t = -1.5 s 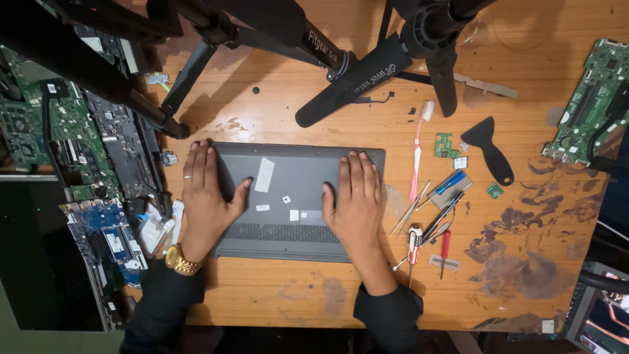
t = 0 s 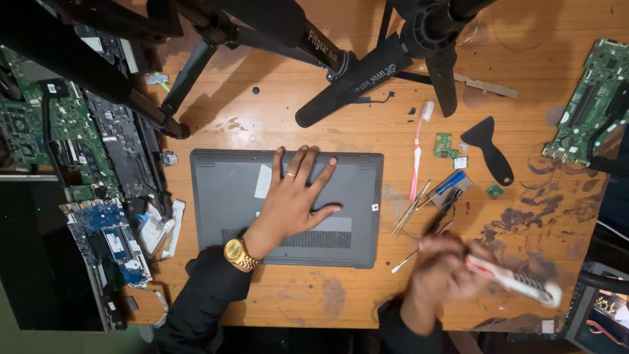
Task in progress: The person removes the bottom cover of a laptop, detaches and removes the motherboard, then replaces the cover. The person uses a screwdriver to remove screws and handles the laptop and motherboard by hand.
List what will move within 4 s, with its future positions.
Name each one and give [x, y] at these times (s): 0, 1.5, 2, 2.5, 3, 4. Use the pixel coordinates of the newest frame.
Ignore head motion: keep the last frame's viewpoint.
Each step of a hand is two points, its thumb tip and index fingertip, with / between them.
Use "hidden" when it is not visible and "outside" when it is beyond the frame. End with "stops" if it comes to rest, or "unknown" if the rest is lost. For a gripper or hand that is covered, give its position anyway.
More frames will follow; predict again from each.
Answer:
white and red screwdriver: [503, 275] [411, 185] [411, 196] [419, 208] [431, 248] [425, 255]
left hand: [341, 207]/[333, 158] [370, 170]/[379, 160] [370, 174]/[384, 166] [383, 195]/[379, 195] [385, 221]/[389, 216] [384, 222]/[391, 221]
right hand: [460, 264]/[477, 243] [378, 173]/[388, 168] [377, 175]/[378, 169] [383, 197]/[391, 189] [396, 221]/[399, 217] [384, 230]/[398, 220]

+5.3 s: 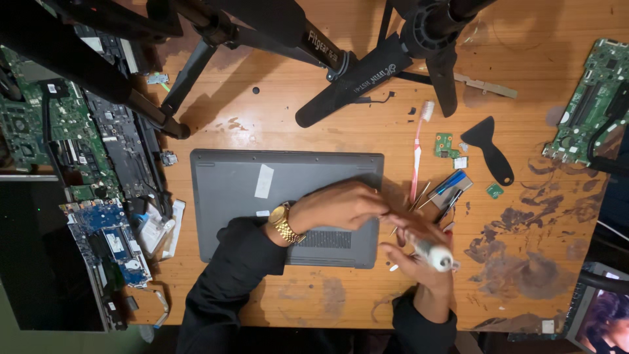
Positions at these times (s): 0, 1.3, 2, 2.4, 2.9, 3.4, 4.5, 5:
white and red screwdriver: [427, 249] [425, 259] [419, 257] [426, 292] [417, 320] [399, 329] [328, 192] [319, 174]
left hand: [379, 218]/[386, 223] [387, 227]/[397, 222] [383, 246]/[390, 231] [377, 286]/[383, 277] [373, 286]/[377, 275] [366, 283]/[376, 282] [310, 163]/[316, 159] [312, 171]/[317, 155]
right hand: [386, 239]/[395, 218] [391, 246]/[408, 234] [425, 271]/[433, 243] [434, 293]/[423, 271] [387, 301]/[403, 293] [371, 306]/[389, 296] [320, 177]/[323, 173] [317, 166]/[314, 148]

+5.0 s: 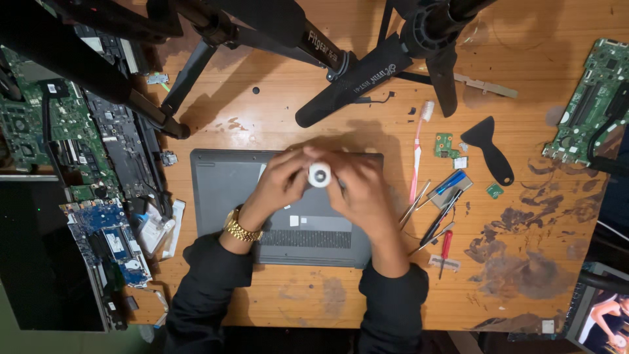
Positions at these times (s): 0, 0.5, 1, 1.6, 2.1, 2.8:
white and red screwdriver: [319, 174] [318, 190] [296, 194] [268, 255] [266, 247] [269, 259]
left hand: [313, 171]/[317, 155] [318, 178]/[319, 162] [312, 182]/[311, 171] [281, 219]/[285, 214] [286, 225]/[288, 214] [285, 222]/[286, 210]
right hand: [317, 166]/[315, 148] [310, 185]/[320, 142] [311, 184]/[308, 168] [277, 237]/[278, 226] [273, 239]/[274, 224] [273, 241]/[279, 224]

